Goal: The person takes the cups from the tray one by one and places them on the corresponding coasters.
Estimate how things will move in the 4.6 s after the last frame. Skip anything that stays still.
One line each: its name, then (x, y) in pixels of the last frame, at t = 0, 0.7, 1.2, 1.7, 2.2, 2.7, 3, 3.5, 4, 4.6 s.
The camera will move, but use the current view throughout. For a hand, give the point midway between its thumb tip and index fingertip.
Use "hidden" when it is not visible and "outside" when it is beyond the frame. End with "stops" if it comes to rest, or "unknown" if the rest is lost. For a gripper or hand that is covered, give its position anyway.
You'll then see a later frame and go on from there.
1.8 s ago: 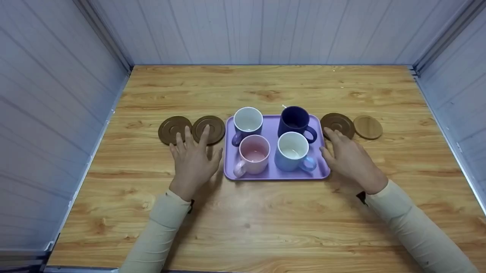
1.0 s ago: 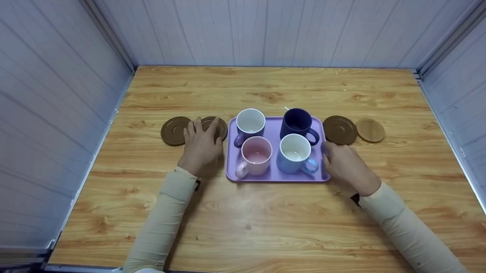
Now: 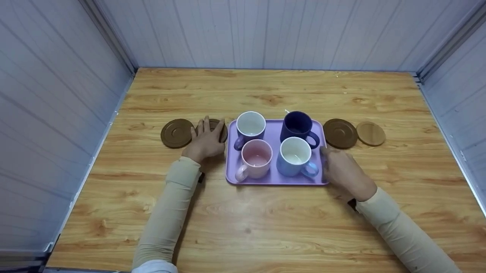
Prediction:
dark brown round coaster: (212, 133) (212, 132) (212, 131) (212, 126) (213, 122) (215, 116) (216, 113) (220, 110) (226, 106) (235, 104)
left hand: (220, 130) (220, 129) (219, 127) (220, 122) (221, 117) (224, 111) (225, 108) (227, 106) (236, 103) (242, 100)

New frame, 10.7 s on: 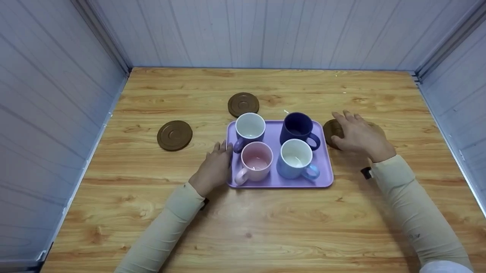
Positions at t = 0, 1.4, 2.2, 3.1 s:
dark brown round coaster: (340, 134) (339, 131) (336, 119) (327, 107)
right hand: (330, 123) (326, 128) (324, 115) (315, 103)

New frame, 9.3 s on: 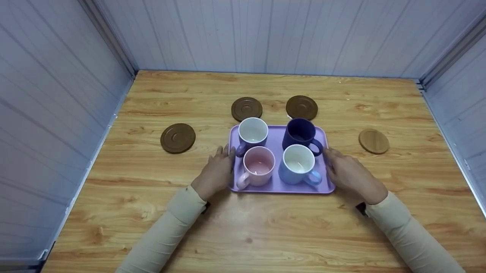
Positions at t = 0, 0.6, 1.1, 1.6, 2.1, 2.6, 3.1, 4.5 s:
dark brown round coaster: (178, 138) (178, 138) (178, 138) (178, 138) (179, 138) (178, 137) (178, 137) (188, 121)
left hand: (236, 156) (231, 153) (209, 133) (188, 124) (187, 129) (187, 130) (186, 130) (197, 115)

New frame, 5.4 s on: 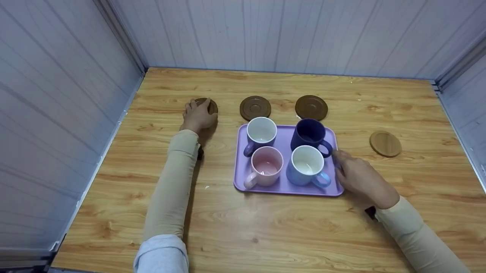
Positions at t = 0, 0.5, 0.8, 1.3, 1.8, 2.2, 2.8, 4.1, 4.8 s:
right hand: (331, 159) (330, 158) (330, 158) (330, 158) (330, 158) (330, 157) (330, 158) (330, 156) (341, 150)

